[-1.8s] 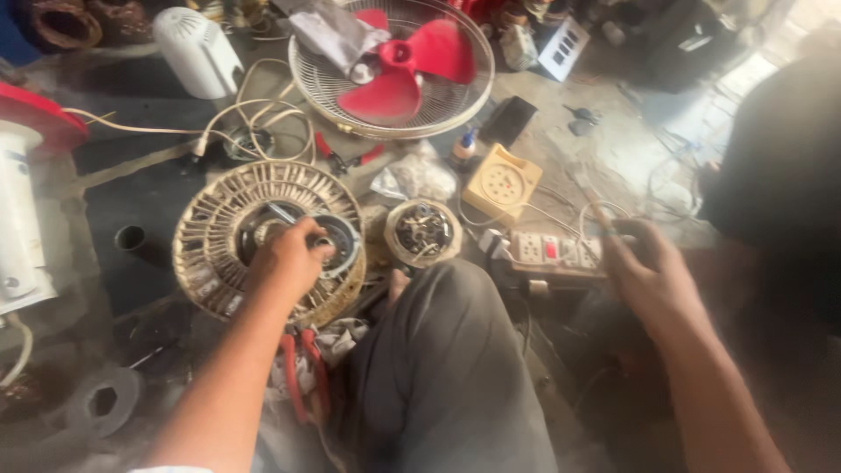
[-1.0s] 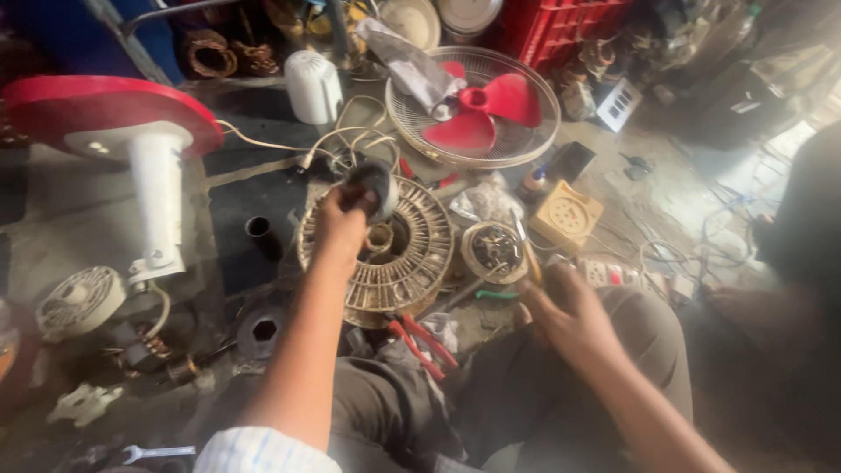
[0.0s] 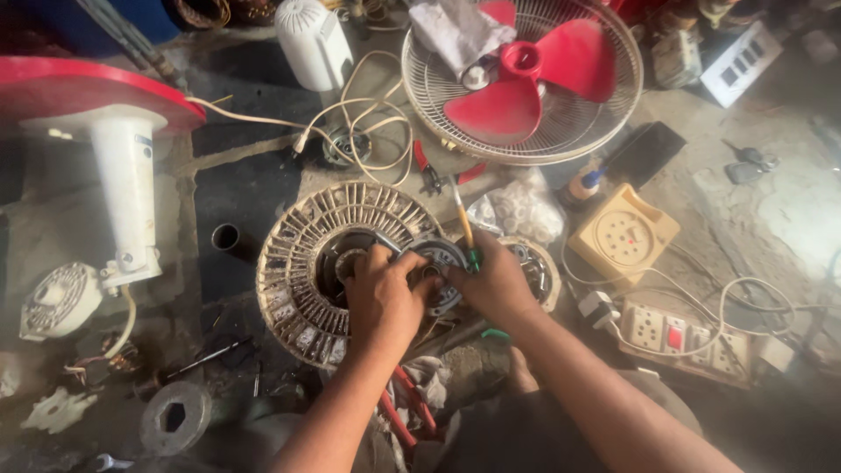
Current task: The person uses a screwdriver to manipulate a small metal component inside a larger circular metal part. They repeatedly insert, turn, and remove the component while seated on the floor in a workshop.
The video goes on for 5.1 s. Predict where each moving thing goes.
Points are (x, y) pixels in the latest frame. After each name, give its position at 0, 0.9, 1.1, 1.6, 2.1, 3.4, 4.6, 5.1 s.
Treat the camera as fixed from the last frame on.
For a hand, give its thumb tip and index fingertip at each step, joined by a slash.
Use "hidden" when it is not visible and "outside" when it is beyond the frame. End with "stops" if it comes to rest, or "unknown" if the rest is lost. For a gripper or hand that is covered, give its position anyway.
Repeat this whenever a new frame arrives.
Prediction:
round gray metal motor end cover: (435, 275) (441, 298) (438, 301) (446, 297) (455, 298) (445, 299) (447, 311) (446, 312)
green-handled screwdriver with yellow shaft: (470, 244) (484, 256) (513, 274) (483, 288) (473, 271) (475, 268) (496, 291) (495, 289)
left hand: (436, 285)/(421, 265) (425, 288)/(429, 259) (419, 291)/(418, 264) (419, 288)/(416, 265) (430, 288)/(424, 265) (444, 304)/(426, 259) (445, 315)/(430, 277) (446, 316)/(433, 278)
right hand: (447, 273)/(462, 249) (462, 283)/(471, 264) (521, 302)/(510, 252) (516, 292)/(489, 291) (487, 277)/(488, 283) (490, 275)/(478, 270) (508, 291)/(502, 294) (520, 297)/(500, 290)

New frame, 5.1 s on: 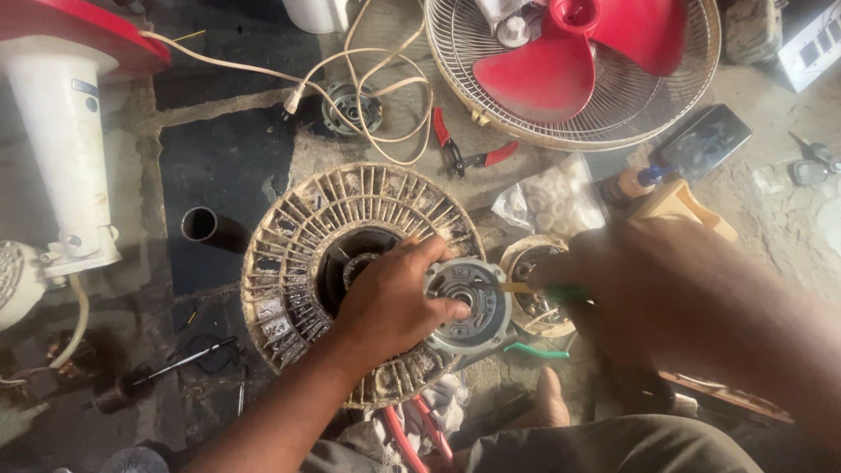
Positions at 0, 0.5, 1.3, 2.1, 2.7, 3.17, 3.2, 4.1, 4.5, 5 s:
round gray metal motor end cover: (467, 305) (478, 309) (445, 287) (420, 266) (421, 263) (420, 255) (418, 255) (431, 310) (439, 318) (438, 322)
green-handled screwdriver with yellow shaft: (536, 289) (518, 279) (518, 287) (499, 278) (484, 279) (484, 270) (487, 269) (474, 278) stops
left hand: (467, 311)/(452, 262) (473, 318)/(454, 260) (450, 301)/(430, 228) (421, 283)/(410, 235) (425, 280)/(418, 211) (418, 269)/(411, 210) (417, 268)/(407, 213) (403, 301)/(388, 283) (420, 323)/(405, 303) (418, 329)/(406, 310)
right hand: (570, 304)/(540, 289) (552, 276)/(545, 282) (550, 309)/(517, 283) (524, 292)/(496, 271) (501, 304)/(490, 287) (501, 289)/(497, 270) (506, 289)/(497, 269) (440, 324)/(457, 287) (447, 323)/(471, 289) (444, 329)/(471, 285)

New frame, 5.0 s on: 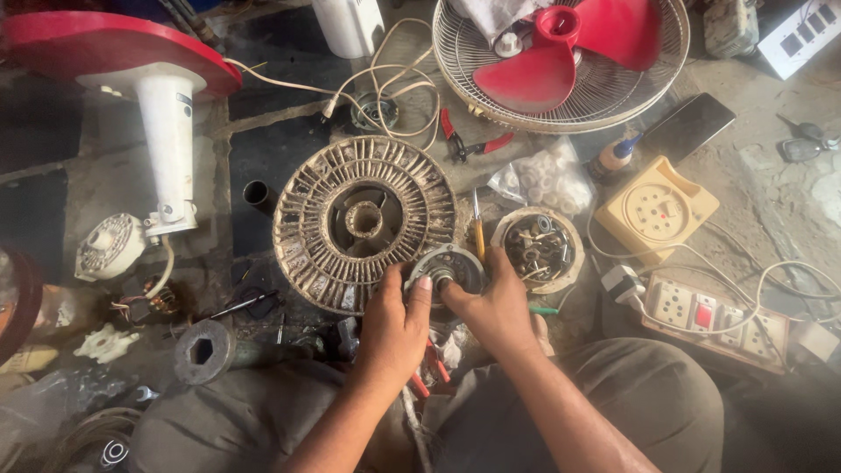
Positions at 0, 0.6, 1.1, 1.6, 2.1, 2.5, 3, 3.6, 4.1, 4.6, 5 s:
round gray metal motor end cover: (444, 279) (433, 296) (424, 299) (426, 305) (405, 303) (410, 312) (412, 314) (382, 318) (375, 310) (385, 300) (385, 296)
green-handled screwdriver with yellow shaft: (480, 246) (468, 260) (463, 261) (462, 267) (443, 272) (447, 274) (448, 276) (426, 290) (427, 299) (437, 292) (437, 289)
left hand: (424, 278)/(417, 268) (420, 291)/(413, 287) (411, 293)/(403, 288) (416, 299)/(416, 292) (396, 291)/(403, 283) (402, 301)/(403, 296) (403, 305)/(403, 291) (376, 307)/(379, 297) (356, 296)/(364, 292) (387, 322)/(360, 281) (383, 312)/(357, 280)
right hand: (449, 284)/(475, 252) (449, 289)/(454, 276) (432, 297)/(442, 270) (432, 304)/(440, 275) (429, 314)/(427, 290) (427, 308)/(423, 292) (427, 308)/(424, 288) (416, 324)/(408, 301) (410, 318)/(401, 306) (414, 311)/(410, 296) (415, 308)/(412, 297)

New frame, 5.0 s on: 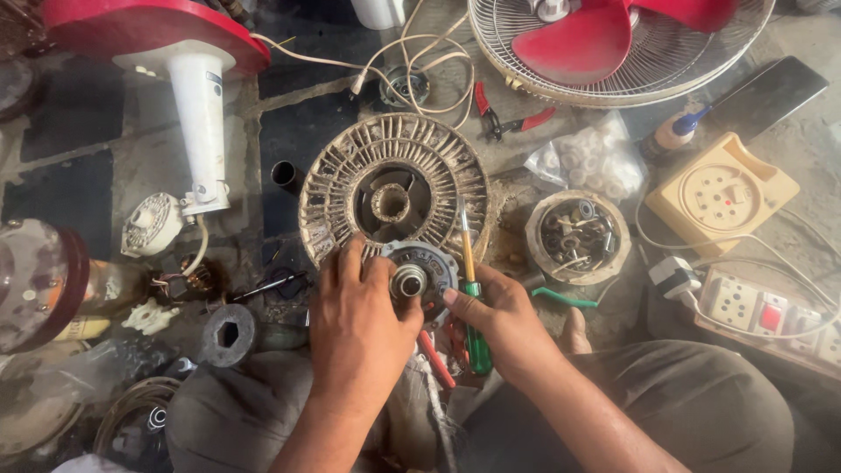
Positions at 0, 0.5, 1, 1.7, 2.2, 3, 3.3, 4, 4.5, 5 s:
round gray metal motor end cover: (415, 281) (416, 284) (416, 289) (439, 298) (441, 295) (452, 301) (444, 298) (448, 295) (448, 288) (442, 296)
green-handled screwdriver with yellow shaft: (470, 276) (469, 279) (466, 281) (478, 275) (482, 268) (489, 270) (483, 267) (490, 263) (492, 263) (481, 266)
left hand: (413, 299)/(387, 265) (425, 308)/(391, 263) (423, 314)/(397, 268) (434, 314)/(421, 280) (416, 284)/(412, 265) (426, 290)/(422, 270) (417, 288)/(414, 272) (424, 293)/(419, 276) (441, 281)/(438, 269) (436, 283)/(428, 267)
right hand: (446, 296)/(444, 283) (445, 300)/(443, 283) (443, 302)/(437, 285) (448, 298)/(446, 283) (448, 293)/(449, 272) (453, 294)/(455, 278) (445, 293)/(449, 273) (441, 300)/(462, 270) (445, 296)/(463, 265) (453, 285)/(452, 266)

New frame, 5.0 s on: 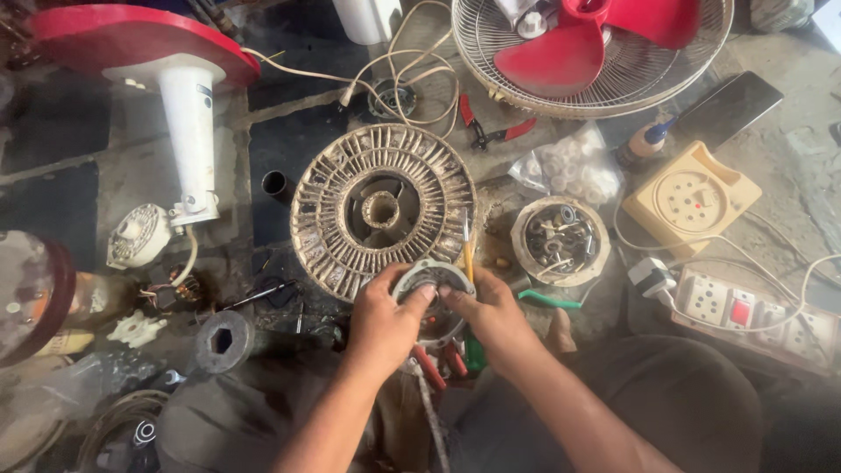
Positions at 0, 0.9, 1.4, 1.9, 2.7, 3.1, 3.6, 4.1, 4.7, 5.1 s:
round gray metal motor end cover: (432, 301) (406, 275) (415, 273) (436, 285) (437, 284) (434, 288) (438, 295) (440, 293) (439, 297) (435, 291)
green-handled screwdriver with yellow shaft: (469, 271) (499, 275) (462, 285) (464, 275) (470, 285) (492, 297) (483, 299) (482, 296) (467, 287) (475, 284)
left hand: (426, 288)/(419, 272) (406, 263)/(399, 246) (413, 265)/(406, 248) (430, 275)/(427, 261) (433, 274)/(426, 252) (431, 278)/(426, 257) (432, 284)/(432, 269) stops
right hand: (443, 290)/(442, 271) (484, 301)/(488, 266) (486, 321)/(460, 275) (487, 290)/(472, 280) (506, 309)/(474, 277) (536, 331)/(504, 294) (518, 340)/(489, 299) (522, 322)/(494, 290) (498, 310)/(483, 304) (507, 305)/(485, 293)

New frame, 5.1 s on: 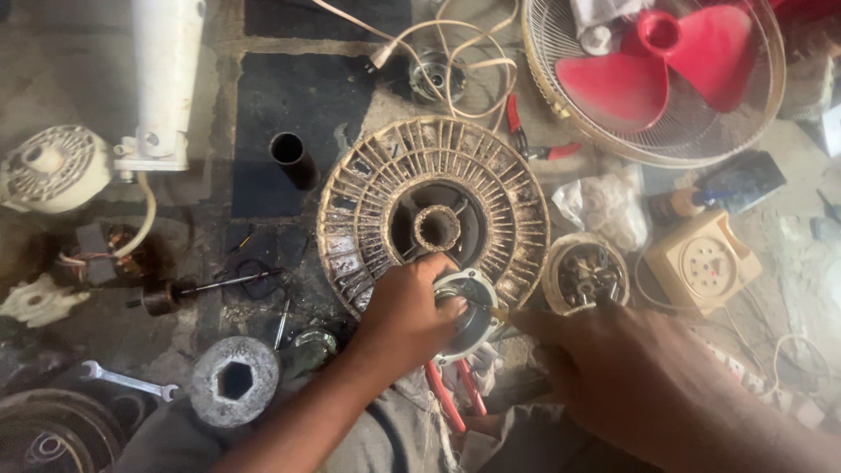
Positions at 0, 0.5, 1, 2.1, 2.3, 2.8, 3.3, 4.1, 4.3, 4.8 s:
round gray metal motor end cover: (461, 313) (460, 322) (463, 328) (453, 307) (463, 292) (488, 279) stops
green-handled screwdriver with yellow shaft: (513, 317) (516, 304) (516, 305) (600, 371) (615, 359) (603, 258) (578, 245) (565, 242) stops
left hand: (463, 305)/(460, 279) (460, 310)/(458, 291) (466, 317)/(460, 295) (458, 295)/(449, 268) (469, 280)/(460, 256) (488, 265)/(480, 246) (488, 263)/(482, 245) (489, 263)/(483, 245) (488, 265)/(482, 249) (491, 265)/(482, 241)
right hand: (553, 350)/(519, 327) (617, 353)/(529, 302) (615, 345)/(535, 315) (629, 400)/(624, 353) (682, 402)/(686, 370) (724, 213)/(673, 244) (686, 195)/(635, 235) (649, 180)/(614, 222) (640, 181)/(612, 221) (648, 180)/(621, 221)

